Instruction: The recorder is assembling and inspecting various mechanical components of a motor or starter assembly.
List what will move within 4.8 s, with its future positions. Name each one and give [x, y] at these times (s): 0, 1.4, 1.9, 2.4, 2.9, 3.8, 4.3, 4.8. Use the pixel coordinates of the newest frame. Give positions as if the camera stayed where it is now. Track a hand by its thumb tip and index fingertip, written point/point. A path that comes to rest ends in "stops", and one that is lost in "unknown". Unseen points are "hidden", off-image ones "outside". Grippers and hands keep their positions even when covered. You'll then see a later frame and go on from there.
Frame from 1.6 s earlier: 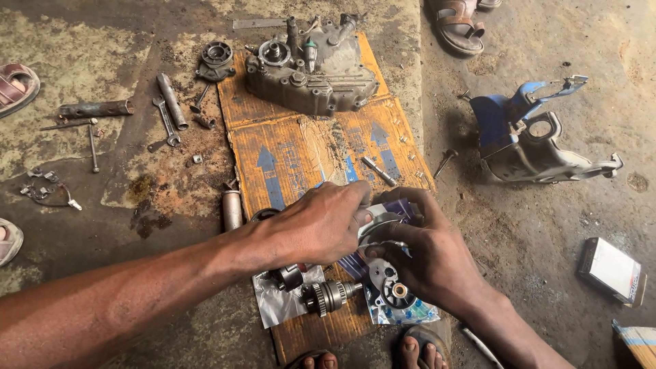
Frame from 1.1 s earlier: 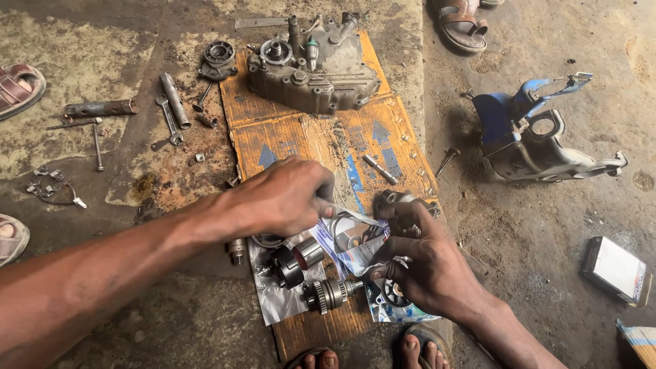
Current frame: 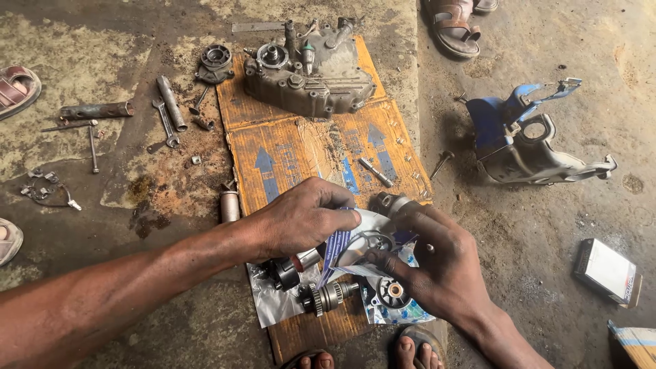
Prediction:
blue and white spare-parts packet: [361, 246] [371, 215] [365, 232] [380, 221] [318, 191] [321, 203] [318, 198] [318, 198]
white gasket: hidden hidden [401, 212] [410, 240] [404, 234] [328, 194] [325, 190] [318, 186]
green-handled screwdriver: hidden [430, 291] [409, 298] [402, 298] [432, 298] [362, 226] [369, 229] [384, 233]
left hand: [354, 219]/[345, 238] [344, 258]/[355, 230] [344, 251]/[353, 231] [352, 249]/[366, 219] [291, 204]/[299, 200] [311, 199]/[299, 187] [308, 172]/[311, 175] [299, 159]/[309, 174]
right hand: [377, 258]/[388, 237] [407, 239]/[405, 236] [393, 228]/[386, 230] [410, 214]/[383, 223] [420, 226]/[401, 230] [332, 184]/[317, 189] [343, 176]/[328, 185] [358, 173]/[348, 177]

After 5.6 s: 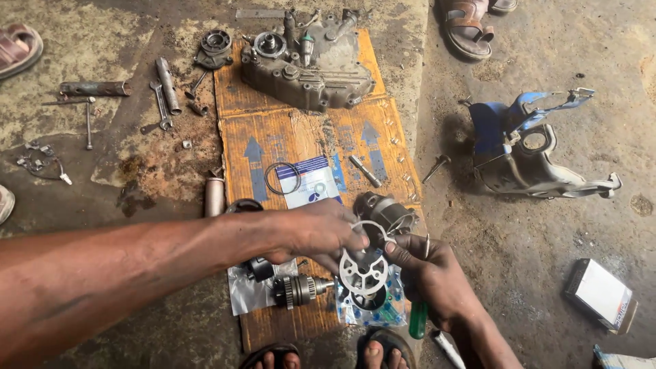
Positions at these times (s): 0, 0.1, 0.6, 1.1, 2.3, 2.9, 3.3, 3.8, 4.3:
white gasket: [364, 260] [374, 264] [393, 264] [408, 285] [403, 262] [407, 286] [406, 288] [408, 289] [415, 265]
green-handled screwdriver: [418, 314] [432, 316] [460, 333] hidden hidden hidden hidden hidden [480, 332]
aluminium plate with brass bushing: [367, 293] [367, 293] [367, 293] [367, 293] [367, 293] [367, 293] [367, 293] [415, 279] [426, 251]
left hand: [365, 243]/[362, 245] [364, 253]/[356, 246] [370, 266]/[379, 255] [389, 264]/[404, 252] [413, 249]/[412, 254] [399, 271]/[399, 259] [405, 266]/[412, 257] [398, 271]/[396, 255] [397, 242]/[401, 240]
right hand: [389, 247]/[387, 254] [398, 254]/[396, 262] [430, 286]/[429, 275] [433, 316]/[434, 295] [454, 314]/[465, 304] [407, 326]/[414, 313] [425, 323]/[437, 288] [422, 325]/[431, 300] [448, 268]/[442, 271]

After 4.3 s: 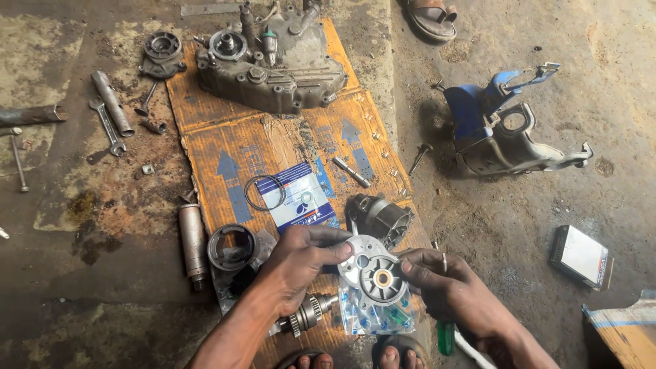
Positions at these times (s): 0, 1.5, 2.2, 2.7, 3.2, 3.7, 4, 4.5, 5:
green-handled screwdriver: [445, 333] hidden [431, 322] stops
aluminium plate with brass bushing: [374, 271] [239, 231] [272, 237] [207, 243] [292, 214] hidden hidden hidden hidden
starter drive gear with shaft: [308, 313] [308, 313] [290, 321] [359, 240] [370, 175] [390, 205] [389, 212] [386, 218] [389, 223]
left hand: [350, 250]/[356, 244] [203, 220]/[244, 180] [223, 191]/[287, 184] [178, 200]/[219, 192] [316, 194]/[310, 200] [311, 224]/[305, 226] [301, 228]/[299, 228] [302, 228]/[298, 229] [305, 228]/[298, 208]
right hand: [407, 267]/[402, 269] [459, 307]/[457, 294] [310, 336]/[298, 287] [361, 263]/[370, 230] [374, 194]/[379, 174] [394, 224]/[400, 199] [389, 234]/[397, 207] [387, 241]/[396, 214] [386, 244]/[398, 217]

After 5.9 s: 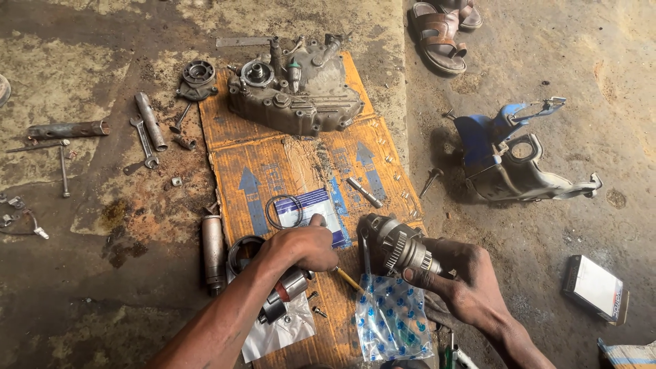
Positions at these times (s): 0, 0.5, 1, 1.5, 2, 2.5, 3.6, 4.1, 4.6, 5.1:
aluminium plate with brass bushing: hidden [325, 272] [337, 295] [347, 296] [344, 299] [339, 276] [342, 285] [347, 287] [346, 285] [338, 285]
starter drive gear with shaft: [406, 253] [402, 255] [400, 257] [404, 257] [402, 254] [389, 295] [363, 296] [371, 308] [372, 304] [362, 304]
left hand: [321, 264]/[316, 250] [351, 246]/[365, 238] [358, 271]/[376, 250] [379, 275]/[392, 248] [371, 276]/[387, 251] [331, 228]/[357, 229] [312, 240]/[357, 256] [314, 248]/[364, 252] [322, 275]/[356, 249] [312, 260]/[355, 246]
right hand: [408, 275]/[418, 248] [400, 276]/[412, 252] [398, 277]/[406, 252] [408, 276]/[401, 256] [410, 274]/[394, 261] [390, 323]/[396, 285] [383, 329]/[360, 264] [369, 341]/[379, 277] [377, 341]/[373, 272] [425, 283]/[429, 232]

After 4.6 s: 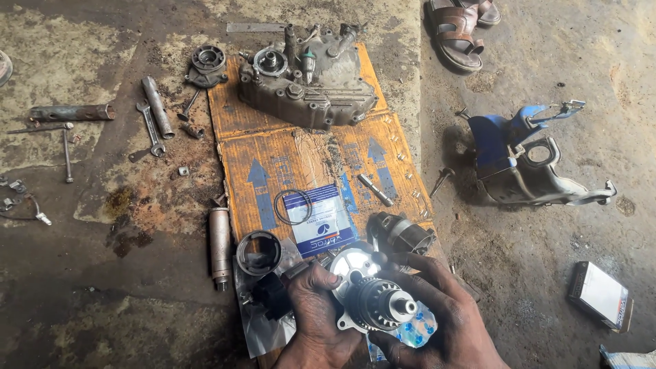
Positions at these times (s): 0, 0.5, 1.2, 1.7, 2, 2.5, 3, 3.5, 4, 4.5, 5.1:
aluminium plate with brass bushing: [355, 284] [348, 285] [323, 267] [325, 266] [327, 267] [335, 264] [331, 266] [329, 267] [331, 267] [333, 266] hidden
starter drive gear with shaft: [381, 304] [372, 304] [340, 276] [342, 272] [348, 272] [356, 272] hidden hidden hidden hidden [390, 203]
dark starter nose housing: [402, 235] [402, 235] [455, 210] [462, 205] [457, 222] [410, 279] [352, 281] [346, 277] [347, 277] [352, 272] [362, 213]
left hand: [332, 273]/[365, 248] [322, 258]/[365, 245] [292, 245]/[326, 229] [293, 243]/[329, 227] [293, 238]/[335, 227] [304, 240]/[342, 226] [306, 238]/[356, 230] [310, 235]/[363, 226] [314, 232]/[365, 226] [318, 232]/[374, 230] [327, 193]/[368, 191]
right hand: [386, 342]/[383, 272] [435, 285]/[440, 233] [480, 196]/[452, 189] [492, 189]/[458, 195] [482, 212]/[459, 196] [420, 295]/[504, 229] [357, 312]/[415, 243] [353, 311]/[411, 244] [362, 314]/[411, 237] [364, 315]/[435, 232] [356, 251]/[394, 148]

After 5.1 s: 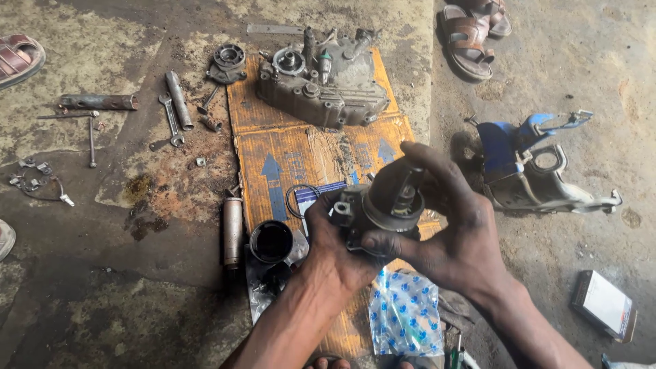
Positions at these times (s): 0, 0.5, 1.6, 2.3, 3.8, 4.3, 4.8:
starter drive gear with shaft: [404, 200] [391, 185] [394, 190] [393, 211] hidden hidden hidden
dark starter nose housing: [384, 204] [380, 189] [379, 194] [374, 208] [323, 262] [331, 288] [347, 291]
small screw: hidden [355, 301] hidden hidden hidden [381, 241] hidden
left hand: [341, 189]/[381, 188] [348, 181]/[374, 179] [346, 180]/[381, 177] [328, 180]/[370, 182] [294, 211]/[326, 218] [305, 229]/[345, 238] [321, 229]/[351, 237]
right hand: [370, 245]/[411, 146] [363, 237]/[395, 134] [365, 238]/[390, 140] [366, 252]/[384, 161] [334, 311]/[335, 301] [392, 254]/[384, 241] [379, 269]/[365, 258]

